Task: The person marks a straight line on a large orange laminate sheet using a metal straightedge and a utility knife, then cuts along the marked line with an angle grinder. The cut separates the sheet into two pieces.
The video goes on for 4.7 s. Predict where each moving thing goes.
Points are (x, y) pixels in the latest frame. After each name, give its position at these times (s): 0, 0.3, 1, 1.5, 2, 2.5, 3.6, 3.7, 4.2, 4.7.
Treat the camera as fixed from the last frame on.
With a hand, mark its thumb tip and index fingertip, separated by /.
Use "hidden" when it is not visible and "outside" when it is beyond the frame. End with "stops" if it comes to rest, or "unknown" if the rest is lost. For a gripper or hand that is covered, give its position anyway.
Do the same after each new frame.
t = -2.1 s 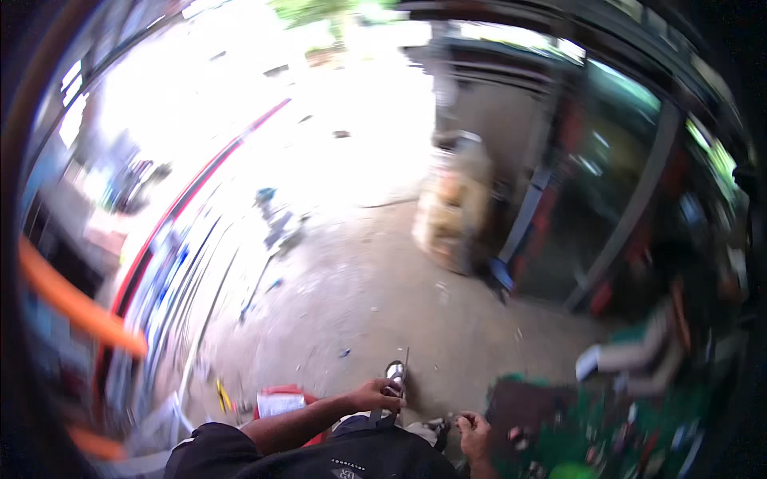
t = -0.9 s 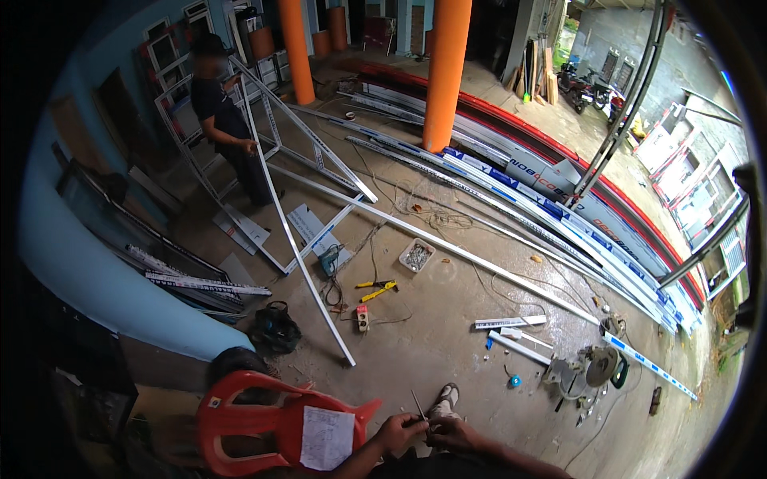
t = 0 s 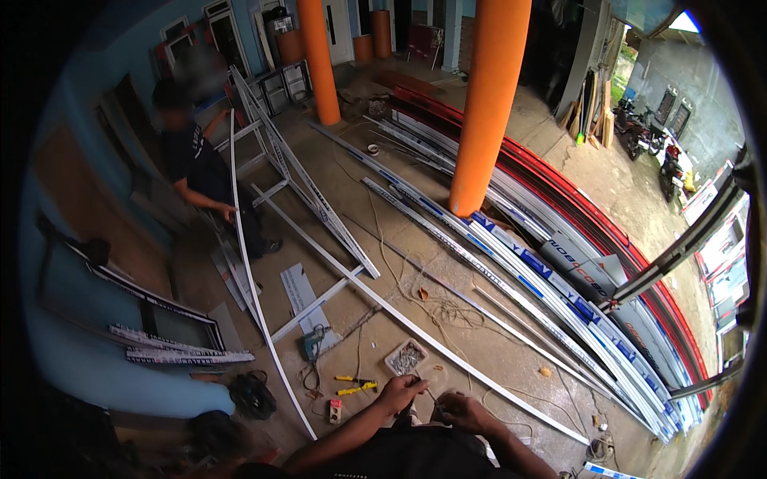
black-handled scissors: (433, 399) (432, 319) (401, 182) (356, 122) (315, 103) (291, 97) (308, 74) (311, 77) (317, 74) (339, 83)
left hand: (425, 384)/(426, 389) (423, 304)/(424, 309) (387, 182)/(390, 184) (349, 121)/(351, 126) (305, 105)/(307, 107) (285, 98)/(286, 101) (276, 93)/(273, 98) (275, 92)/(273, 97) (280, 79)/(279, 82) (309, 71)/(307, 73)
right hand: (438, 417)/(437, 407) (443, 329)/(439, 324) (408, 176)/(405, 180) (363, 117)/(361, 123) (318, 99)/(316, 104) (293, 92)/(293, 96) (307, 74)/(309, 75) (309, 76)/(312, 77) (314, 74)/(315, 76) (336, 83)/(335, 86)

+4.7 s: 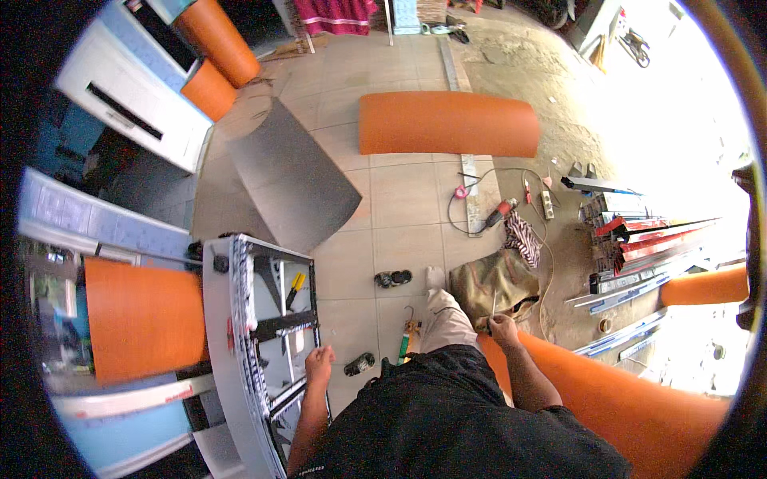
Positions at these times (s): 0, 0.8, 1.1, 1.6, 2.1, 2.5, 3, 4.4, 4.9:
black-handled scissors: (493, 311) (503, 257) (501, 195) (493, 176) (478, 165) (467, 167) (453, 157) (448, 147) (447, 150)
left hand: (328, 347)/(330, 355) (351, 213)/(347, 221) (355, 146)/(350, 151) (398, 127)/(394, 134) (441, 159)/(444, 165) (444, 155)/(444, 161) (440, 134)/(441, 137) (437, 128)/(440, 132) (437, 128)/(440, 133)
right hand: (488, 317)/(488, 323) (496, 262)/(499, 268) (490, 200)/(499, 201) (484, 177)/(492, 182) (474, 164)/(476, 168) (462, 169)/(464, 171) (450, 159)/(450, 160) (443, 149)/(445, 148) (443, 153)/(445, 152)

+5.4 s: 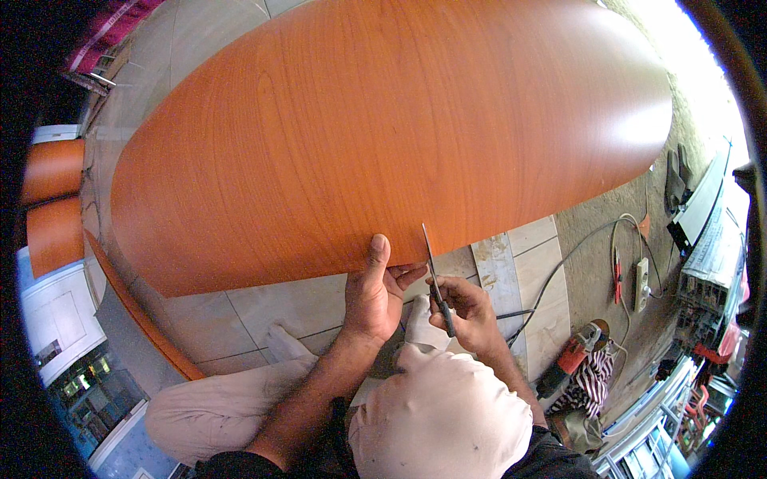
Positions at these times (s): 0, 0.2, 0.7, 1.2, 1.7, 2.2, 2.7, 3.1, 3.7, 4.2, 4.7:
black-handled scissors: (434, 283) (434, 282) (436, 279) (436, 278) (436, 275) (437, 274) (498, 317) (567, 298) (572, 288) (577, 285) (581, 282)
large orange wood-grain laminate sheet: (386, 139) (386, 139) (386, 139) (386, 139) (386, 139) (386, 139) (385, 141) (393, 143) (390, 145) (405, 143) (405, 143)
left hand: (374, 238)/(393, 227) (375, 239)/(394, 228) (378, 239)/(396, 227) (379, 240)/(398, 228) (378, 238)/(399, 227) (381, 239)/(401, 229) (384, 247)/(405, 241) (389, 260)/(416, 263) (417, 271)/(422, 273) (417, 260)/(422, 262) (369, 205)/(371, 200)
right hand: (424, 322)/(428, 284) (424, 322)/(429, 283) (424, 320)/(430, 279) (427, 320)/(432, 282) (426, 316)/(431, 275) (428, 316)/(433, 278) (489, 320)/(500, 298) (556, 298)/(564, 300) (569, 289)/(572, 291) (569, 293)/(574, 290) (570, 291)/(578, 283)

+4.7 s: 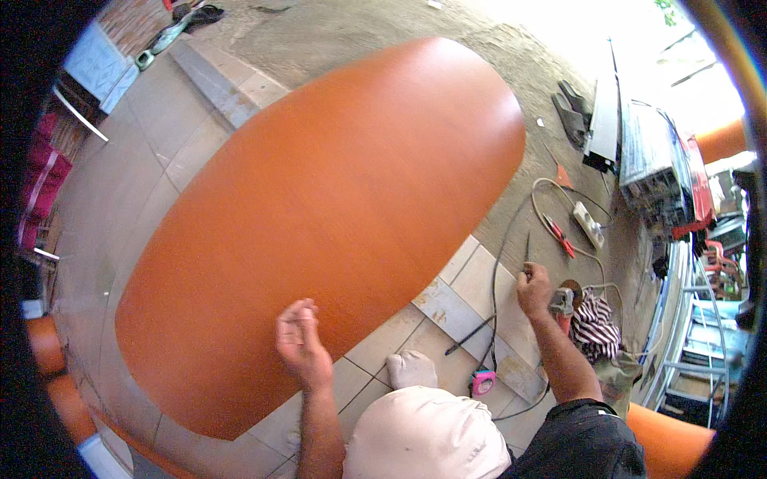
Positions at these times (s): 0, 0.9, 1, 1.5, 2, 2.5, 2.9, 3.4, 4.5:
large orange wood-grain laminate sheet: (326, 228) (315, 234) (316, 234) (314, 232) (308, 238) (304, 241) (293, 252) (282, 265) (286, 243)
long metal straightedge: (443, 305) (443, 305) (443, 305) (443, 305) (443, 305) (436, 298) (436, 301) (438, 288) (447, 233)
black pen: (470, 335) (470, 335) (470, 335) (464, 318) (469, 304) (458, 292) (447, 289) (450, 278) (458, 223)
left hand: (303, 311)/(304, 305) (139, 368)/(134, 376) (134, 379)/(137, 386) (127, 368)/(139, 363) (128, 379)/(134, 374) (126, 398)/(129, 393) unknown
right hand: (524, 275)/(527, 265) (509, 323)/(510, 313) (496, 335)/(497, 324) (479, 324)/(482, 318) (464, 321)/(477, 312) (440, 318)/(465, 296) (437, 321)/(463, 291) (443, 306)/(466, 280) (451, 253)/(475, 231)

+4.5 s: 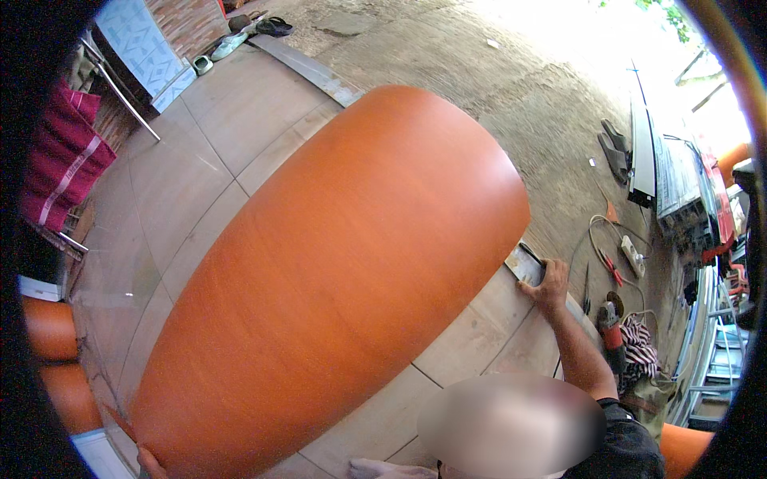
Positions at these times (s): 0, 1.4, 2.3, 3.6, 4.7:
long metal straightedge: (524, 263) (530, 252) (493, 110) (504, 102) (405, 166)
black pen: (533, 255) (539, 252) (580, 231) (597, 229) (547, 290)
left hand: (134, 424)/(133, 432) (281, 310)/(248, 282) (290, 306)/(256, 280) (327, 291)/(281, 282) (301, 313)/(256, 295)
right hand: (522, 283)/(543, 262) (527, 272)/(550, 253) (567, 249)/(580, 239) (584, 240)/(591, 237) (531, 322)/(543, 291)

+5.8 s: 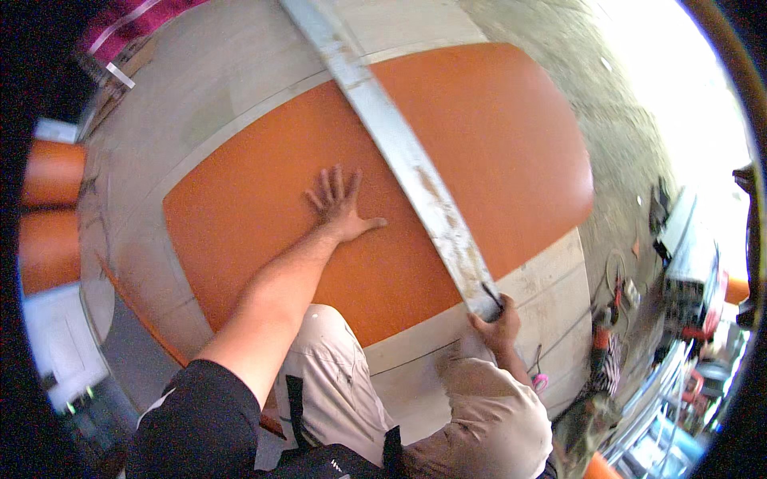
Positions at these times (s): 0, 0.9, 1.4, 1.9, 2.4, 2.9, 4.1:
long metal straightedge: (401, 150) (384, 228) (399, 274) (399, 274) (394, 247) (374, 229) (363, 235)
black pen: (493, 296) (473, 337) (509, 405) (501, 434) (483, 363) (447, 366) (472, 403)
left hand: (382, 226)/(354, 171) (362, 210)/(337, 169) unknown
right hand: (470, 317)/(500, 298) (468, 347)/(473, 343) (499, 412)/(499, 412) (504, 436)/(507, 435) (472, 385)/(498, 364) (435, 386)/(464, 364) (399, 356)/(410, 344)

